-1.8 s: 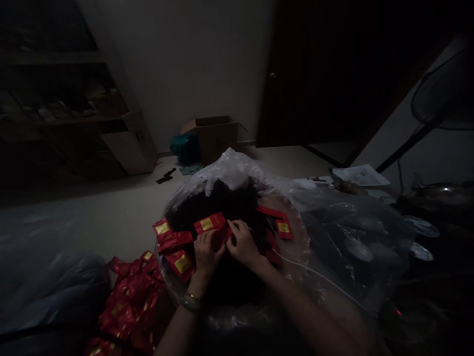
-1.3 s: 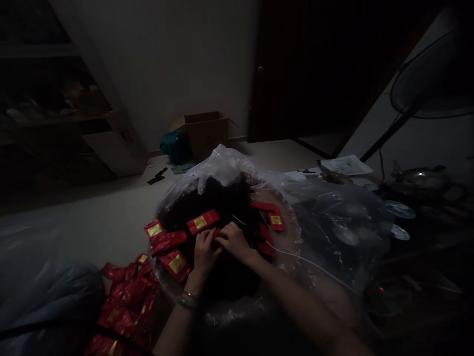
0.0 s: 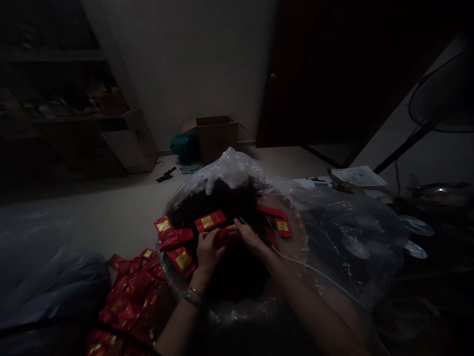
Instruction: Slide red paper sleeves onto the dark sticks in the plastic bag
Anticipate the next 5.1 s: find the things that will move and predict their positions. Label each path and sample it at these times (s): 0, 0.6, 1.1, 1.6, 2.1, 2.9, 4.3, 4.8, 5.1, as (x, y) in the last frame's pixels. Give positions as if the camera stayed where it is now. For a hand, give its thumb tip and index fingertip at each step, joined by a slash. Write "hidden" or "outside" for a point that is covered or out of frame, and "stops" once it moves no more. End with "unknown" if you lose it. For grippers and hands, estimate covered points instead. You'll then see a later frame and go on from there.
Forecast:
red packet with gold label: (224, 236) (217, 234) (217, 235) (214, 234) (211, 234) (209, 233) (214, 232) (212, 232) (216, 235)
left hand: (222, 241)/(220, 229) (219, 238)/(213, 227) (218, 238)/(213, 228) (216, 236)/(211, 228) (216, 234)/(208, 227) (214, 233)/(205, 226) (218, 236)/(209, 226) (219, 236)/(205, 222) (221, 239)/(215, 223)
right hand: (234, 218)/(226, 230) (227, 235)/(236, 216) (228, 259)/(227, 229) (228, 248)/(222, 230) (240, 271)/(233, 229) (236, 240)/(230, 228) (235, 227)/(229, 221) (225, 225)/(221, 219) unknown

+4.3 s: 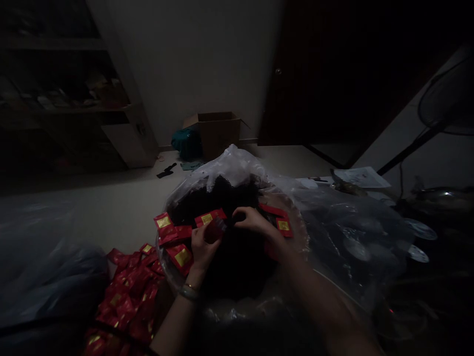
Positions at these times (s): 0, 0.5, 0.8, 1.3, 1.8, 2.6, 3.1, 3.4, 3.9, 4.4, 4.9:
red packet with gold label: (214, 230) (212, 230) (216, 233) hidden hidden (216, 224) (223, 222) (224, 223) (222, 221) (221, 223) (222, 226)
left hand: (218, 234)/(209, 224) (219, 234)/(206, 220) (221, 237)/(215, 221) (203, 243)/(208, 233) (204, 240)/(208, 236) (208, 225)/(213, 223) (219, 218)/(225, 219) (220, 221)/(225, 221) (219, 220)/(223, 219) (218, 222)/(221, 221) (221, 231)/(222, 230)
right hand: (236, 226)/(230, 219) (226, 224)/(222, 217) unknown

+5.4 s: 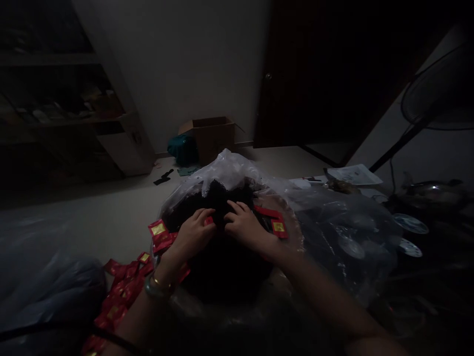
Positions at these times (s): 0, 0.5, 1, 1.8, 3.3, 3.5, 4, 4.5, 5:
red packet with gold label: (212, 223) (220, 229) (221, 232) (225, 233) (223, 238) stops
left hand: (213, 227)/(214, 228) (213, 229)/(217, 227) (219, 229)/(221, 229) (222, 228)/(225, 229) (219, 219)/(218, 222) (219, 221)/(219, 221) (230, 233)/(228, 229) (231, 235)/(227, 227) (230, 240)/(226, 230)
right hand: (226, 229)/(225, 231) (226, 227)/(224, 225) (223, 227)/(222, 228) (225, 226)/(224, 227) (216, 241)/(216, 232) (220, 231)/(219, 225) (223, 223)/(223, 224) (239, 222)/(238, 213) (222, 236)/(220, 236)

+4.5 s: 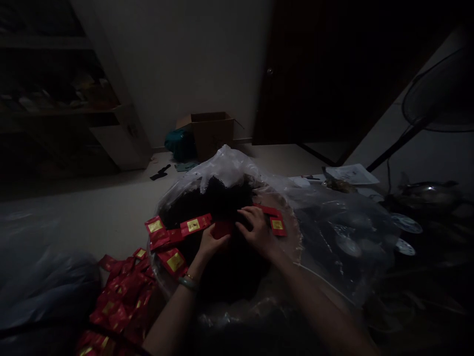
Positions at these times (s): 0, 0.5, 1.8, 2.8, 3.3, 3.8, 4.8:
black handheld heat sealer with white cord: hidden hidden hidden (250, 222) (239, 223) (233, 227) (233, 227)
right hand: (239, 221)/(237, 213) (221, 236)/(220, 236) (222, 227)/(224, 216) (250, 227)/(256, 212) (238, 226)/(234, 222) (232, 234)/(228, 229) (233, 233)/(229, 227)

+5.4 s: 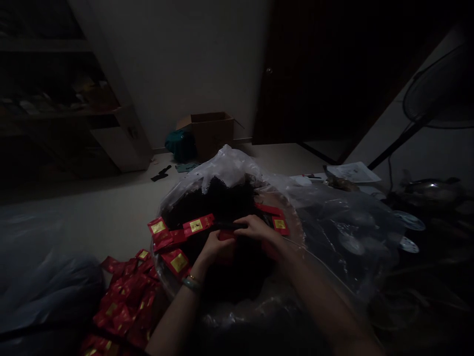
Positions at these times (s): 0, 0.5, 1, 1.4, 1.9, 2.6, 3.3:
red packet with gold label: (226, 244) (226, 245) (226, 244) (228, 249) (190, 216) hidden hidden
red packet with gold label: (198, 224) (198, 224) (198, 224) (198, 224) (205, 224) (214, 223) (215, 229)
black handheld heat sealer with white cord: (236, 226) (237, 228) (246, 223) (250, 228) stops
left hand: (236, 240)/(234, 233) (233, 234)/(232, 232) (223, 224)/(225, 228) (221, 224)/(223, 233) unknown
right hand: (234, 233)/(230, 227) (233, 234)/(229, 225) (236, 227)/(236, 220) (226, 226)/(228, 232) (219, 207)/(215, 207) (221, 223)/(218, 208) (215, 222)/(218, 226)

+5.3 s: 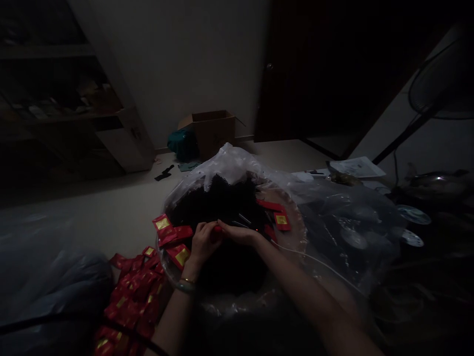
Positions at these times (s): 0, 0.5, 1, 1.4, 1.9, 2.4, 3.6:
red packet with gold label: (216, 232) (212, 230) (207, 228) (208, 229) (212, 227) stops
left hand: (218, 236)/(218, 224) (214, 233)/(213, 222) (211, 229)/(206, 221) (212, 229)/(207, 221) (217, 229)/(213, 219) stops

